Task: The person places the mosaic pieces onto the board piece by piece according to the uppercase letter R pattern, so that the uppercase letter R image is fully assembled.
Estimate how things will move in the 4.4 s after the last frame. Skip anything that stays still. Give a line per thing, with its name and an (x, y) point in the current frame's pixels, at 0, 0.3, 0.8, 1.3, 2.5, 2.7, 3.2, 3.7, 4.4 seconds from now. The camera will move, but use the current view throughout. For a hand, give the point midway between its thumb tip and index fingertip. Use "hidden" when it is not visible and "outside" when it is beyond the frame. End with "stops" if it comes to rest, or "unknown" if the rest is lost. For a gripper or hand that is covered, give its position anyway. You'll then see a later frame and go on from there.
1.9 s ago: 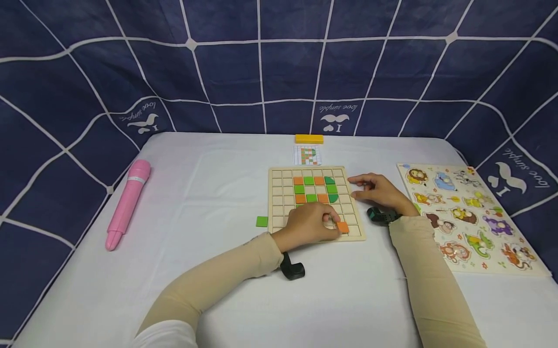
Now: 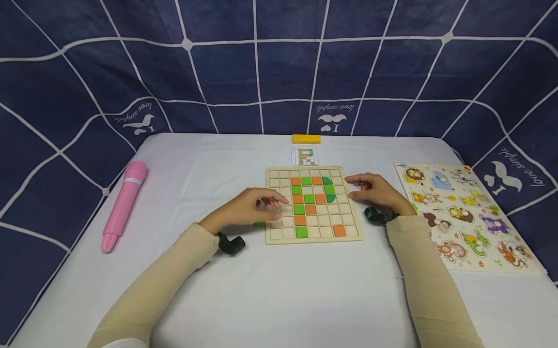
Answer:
green square mosaic tile: (259, 224) (259, 224) (259, 224) (259, 224) (271, 201) (280, 204) (311, 213) (322, 218) hidden
left hand: (280, 212) (258, 207) (255, 211) (254, 224) (264, 207) (274, 209) (306, 217) (317, 222) unknown

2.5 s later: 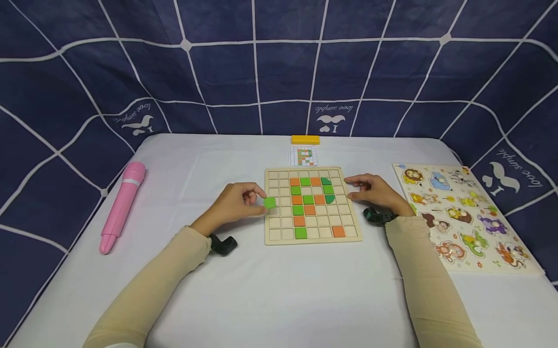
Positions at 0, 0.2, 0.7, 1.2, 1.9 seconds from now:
green square mosaic tile: (270, 202) (279, 205) (310, 214) (320, 219) hidden
left hand: (262, 208) (273, 209) (305, 218) (316, 223) unknown

